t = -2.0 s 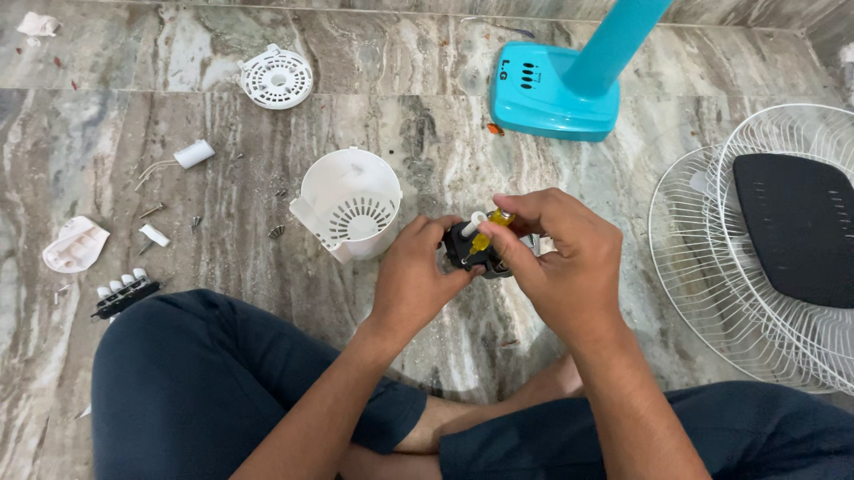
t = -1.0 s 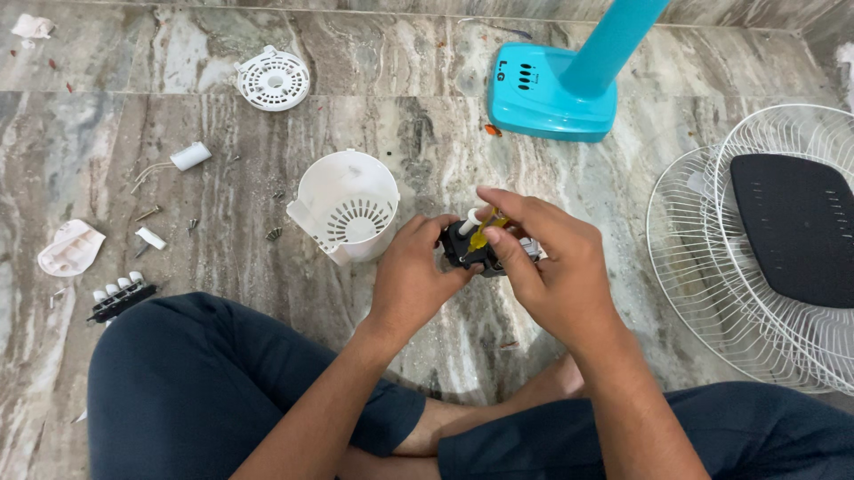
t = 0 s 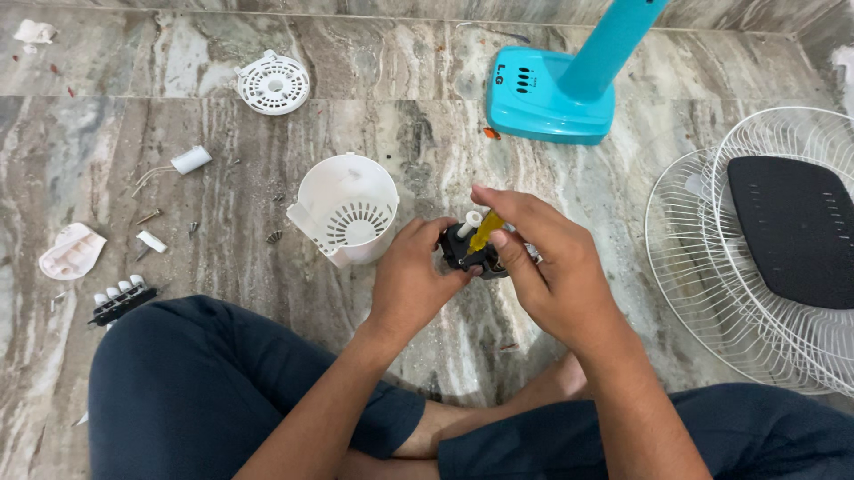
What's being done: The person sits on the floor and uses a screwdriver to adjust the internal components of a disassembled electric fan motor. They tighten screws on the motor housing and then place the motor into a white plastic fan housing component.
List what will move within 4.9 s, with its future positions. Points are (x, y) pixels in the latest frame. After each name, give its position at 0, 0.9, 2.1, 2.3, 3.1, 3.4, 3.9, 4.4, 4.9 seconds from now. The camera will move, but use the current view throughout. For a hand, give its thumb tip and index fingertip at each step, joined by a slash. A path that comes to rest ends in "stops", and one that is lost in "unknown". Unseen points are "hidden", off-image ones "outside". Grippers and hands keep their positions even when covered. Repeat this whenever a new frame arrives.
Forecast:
yellow screwdriver: (482, 236) (480, 237) (484, 238) (485, 237) (553, 296) (553, 305) (553, 312) stops
metal fan motor with black gearbox: (483, 256) (482, 257) (488, 254) (484, 256) (496, 239) (493, 238) (499, 238) (515, 246) (532, 226)
left hand: (477, 273)/(455, 225) (477, 274)/(456, 226) (477, 271)/(456, 224) (477, 270)/(454, 226) (478, 268)/(455, 221) (478, 267)/(454, 220) (483, 270)/(457, 222) (498, 280)/(478, 223) (495, 267)/(482, 187)
right hand: (491, 233)/(477, 188) (494, 230)/(485, 192) (493, 233)/(499, 194) (492, 232)/(489, 186) (559, 269)/(571, 259) (556, 278)/(564, 257) (548, 220)/(534, 226) (555, 218)/(541, 225) (583, 213)/(559, 208)

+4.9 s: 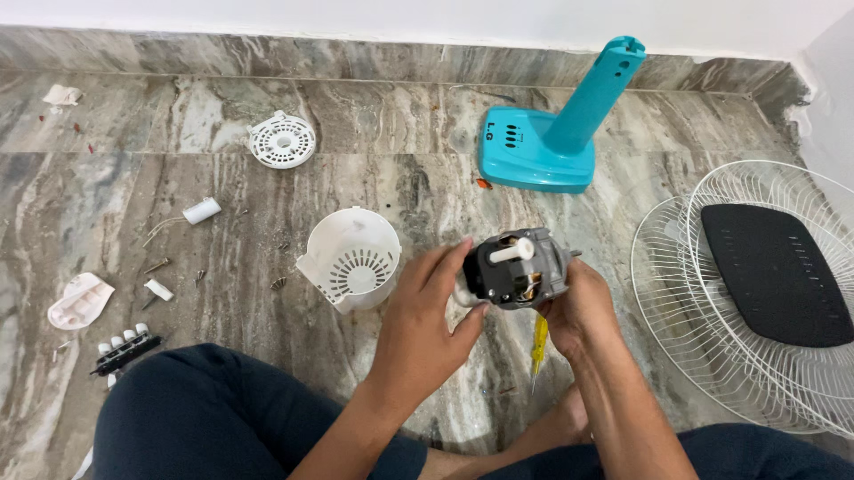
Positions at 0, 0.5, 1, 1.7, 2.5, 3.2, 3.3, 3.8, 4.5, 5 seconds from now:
metal fan motor with black gearbox: (518, 269) (528, 263) (531, 263) (513, 258) (507, 258) (477, 277) (477, 278) (485, 276) (513, 269) (509, 265)
white plastic motor housing: (351, 259) (363, 257) (390, 273) (401, 286) (450, 298) (453, 307) (453, 308) (454, 305) (466, 284) (459, 280)
left hand: (483, 309)/(469, 236) (352, 244)/(335, 220) (374, 272)/(352, 268) (372, 263)/(371, 245) (422, 276)/(416, 258) (443, 322)/(444, 249) (444, 324)/(441, 254) (431, 349)/(430, 261) (439, 327)/(439, 256) (430, 321)/(431, 251)
right hand: (563, 257)/(541, 252) (567, 253)/(551, 243) (580, 247)/(559, 241) (577, 232)/(567, 241) (539, 231)/(550, 231) (488, 252)/(509, 259) (489, 252)/(508, 257) (500, 251)/(512, 257) (535, 244)/(533, 255) (540, 242)/(538, 252)

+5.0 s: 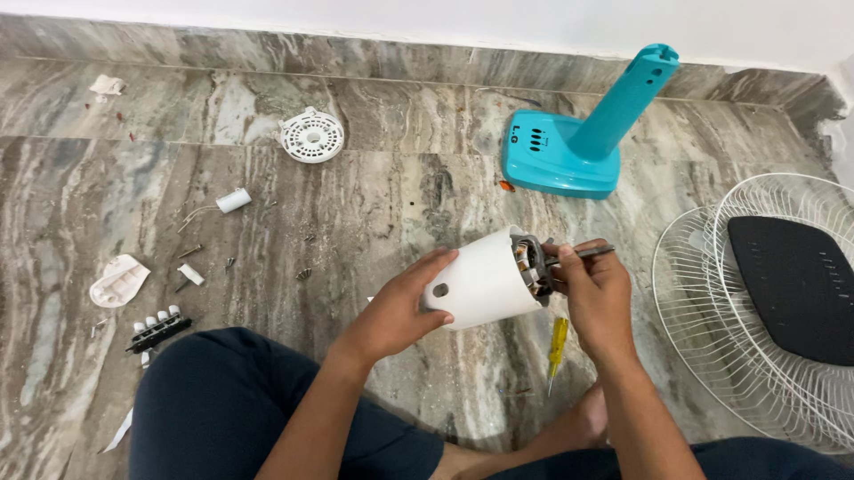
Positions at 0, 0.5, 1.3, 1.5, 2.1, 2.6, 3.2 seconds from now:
metal fan motor with black gearbox: (531, 269) (529, 272) (465, 326) (466, 332) (461, 320) (455, 317) (455, 317)
white plastic motor housing: (483, 281) (487, 280) (470, 345) stops
left hand: (450, 321)/(454, 252) (455, 315)/(459, 249) (463, 314)/(483, 267) (466, 318)/(481, 273) (457, 293)/(464, 258) (455, 290)/(454, 248) (392, 254)/(374, 214)
right hand: (564, 247)/(562, 257) (553, 250)/(546, 261) (463, 303)/(479, 298) (464, 308)/(475, 301) (489, 291)/(502, 272) (484, 296)/(498, 264) (478, 262)/(476, 245)

